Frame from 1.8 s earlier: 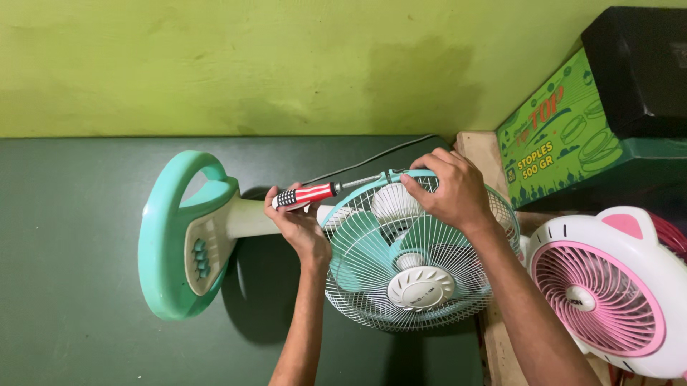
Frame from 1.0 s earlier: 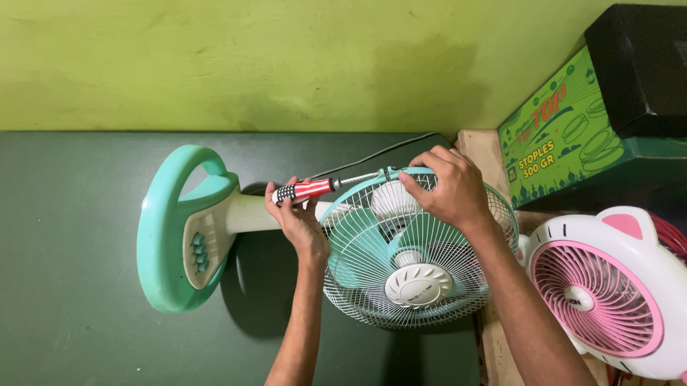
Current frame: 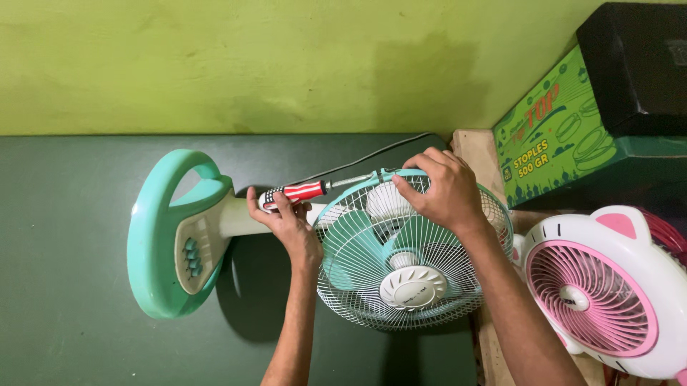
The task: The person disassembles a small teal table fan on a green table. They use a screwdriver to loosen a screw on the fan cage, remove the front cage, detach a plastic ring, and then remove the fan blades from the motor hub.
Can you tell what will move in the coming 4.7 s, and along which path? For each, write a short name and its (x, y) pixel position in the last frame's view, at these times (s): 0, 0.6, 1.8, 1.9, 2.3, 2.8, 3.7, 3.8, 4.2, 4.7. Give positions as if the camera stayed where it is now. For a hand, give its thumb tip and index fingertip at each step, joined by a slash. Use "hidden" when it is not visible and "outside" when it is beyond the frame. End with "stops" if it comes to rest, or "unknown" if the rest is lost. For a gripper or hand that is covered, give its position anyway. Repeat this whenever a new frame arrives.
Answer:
left hand: (277, 197)/(257, 190) (271, 201)/(266, 185) (266, 203)/(264, 188) (281, 202)/(267, 189) (282, 201)/(271, 188) (283, 205)/(272, 192) (278, 201)/(274, 185) (276, 195)/(273, 184) (292, 202)/(285, 185) (285, 184)/(290, 188)
right hand: (396, 179)/(410, 170) (395, 180)/(410, 170) (403, 182)/(416, 173) (406, 181)/(419, 173) (414, 179)/(424, 174) (418, 177)/(426, 171) (412, 171)/(418, 169) (413, 170)/(418, 168) (412, 172)/(417, 172) (411, 176)/(418, 176)

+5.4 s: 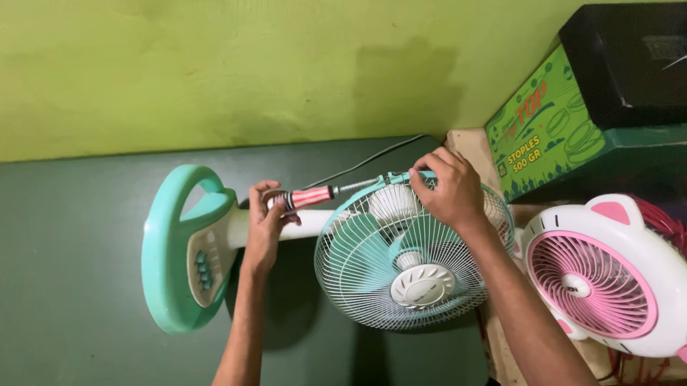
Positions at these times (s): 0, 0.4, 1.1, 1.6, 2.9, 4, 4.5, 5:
left hand: (280, 198)/(278, 187) (276, 203)/(277, 187) (283, 199)/(287, 189) (286, 192)/(291, 190) (288, 200)/(284, 189) (284, 188)/(288, 182) (285, 185)/(299, 189) (289, 184)/(296, 180)

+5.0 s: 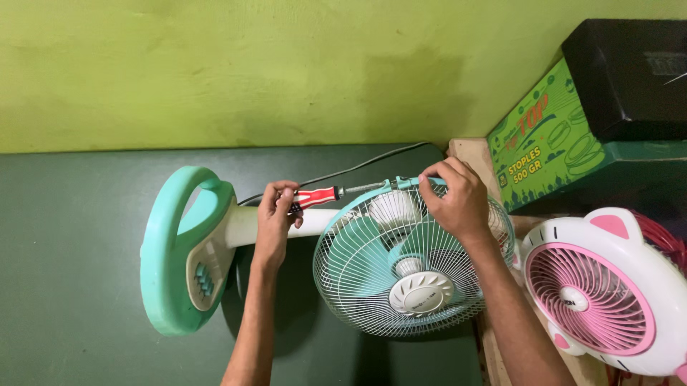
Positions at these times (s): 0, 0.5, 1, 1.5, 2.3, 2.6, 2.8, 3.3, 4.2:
left hand: (289, 186)/(297, 183) (289, 200)/(290, 188) (285, 191)/(291, 194) (289, 201)/(287, 193) (298, 207)/(293, 195) (290, 195)/(298, 196) (297, 207)/(297, 197) (290, 187)/(295, 194) (297, 199)/(292, 186)

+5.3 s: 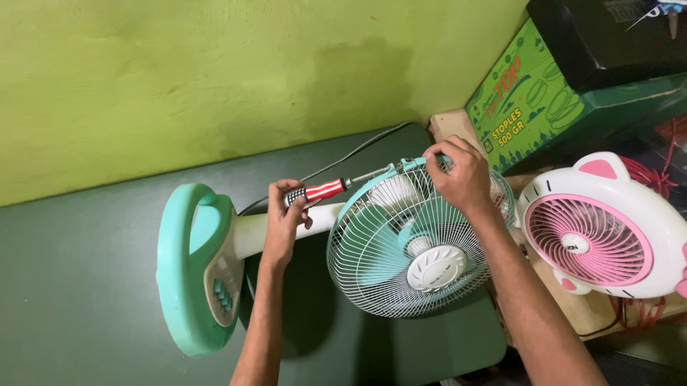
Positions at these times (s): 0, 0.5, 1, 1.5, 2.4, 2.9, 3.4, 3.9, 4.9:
stars-and-stripes screwdriver: (336, 187) (338, 190) (338, 191) (338, 189) (338, 190) (336, 189) (339, 187) (339, 188) (299, 215)
left hand: (300, 199)/(297, 189) (299, 194)/(305, 195) (305, 206)/(302, 193) (311, 209)/(303, 196) (313, 211)/(299, 192) (310, 198)/(308, 195) (302, 201)/(296, 188) (297, 190)/(299, 194) (283, 238)/(279, 229)
right hand: (430, 156)/(431, 155) (431, 156)/(431, 155) (430, 154)/(431, 153) (433, 155)/(433, 154) (432, 154)/(433, 152) (434, 154)/(433, 154) (436, 153)/(433, 152) (437, 153)/(434, 153) (439, 145)/(437, 145)

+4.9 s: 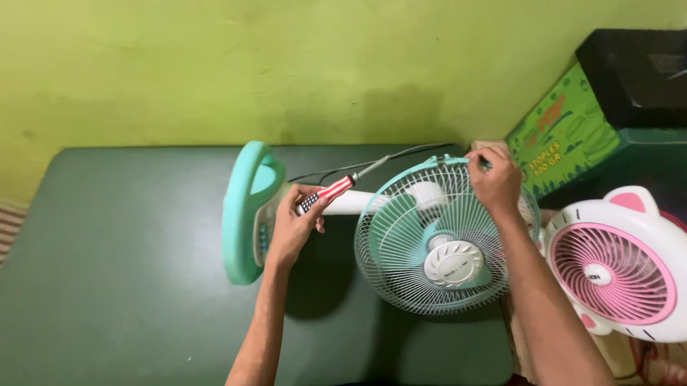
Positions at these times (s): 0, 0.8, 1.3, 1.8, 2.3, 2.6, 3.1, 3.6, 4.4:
stars-and-stripes screwdriver: (342, 186) (214, 261) (168, 260) (199, 255) (220, 239) (209, 233) (197, 231) (187, 234) (187, 234)
left hand: (326, 199)/(323, 194) (204, 291)/(205, 282) (156, 290)/(152, 284) (104, 286)/(103, 283) (126, 261)/(124, 265) (151, 270)/(117, 246) (155, 272)/(120, 249) (140, 230)/(129, 239) (292, 216)/(298, 221)
right hand: (473, 155)/(471, 155) (349, 222)/(348, 220) (159, 266)/(158, 271) (185, 261)/(190, 266) (206, 250)/(222, 244) (195, 246)/(213, 236) (182, 242)/(203, 231) (173, 214)/(182, 220) (386, 226)/(380, 223)

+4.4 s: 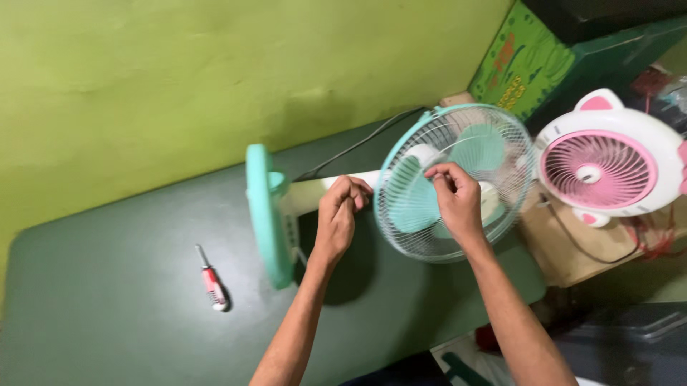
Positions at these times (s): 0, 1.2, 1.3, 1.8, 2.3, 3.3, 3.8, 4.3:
white wire front fan cage: (459, 189) (445, 198) (446, 198) (452, 200) (450, 188) (210, 264) (132, 271) (116, 272)
left hand: (351, 197)/(360, 198) (452, 162)/(415, 134) (447, 157)/(414, 134) (410, 173)/(398, 181) (382, 192)/(392, 210) outside outside outside
right hand: (436, 177)/(429, 177) (479, 132)/(486, 120) (483, 132)/(489, 126) (501, 142)/(511, 138) (557, 145)/(540, 136) (284, 236)/(286, 258) (148, 249)/(156, 271) (142, 238)/(141, 246)

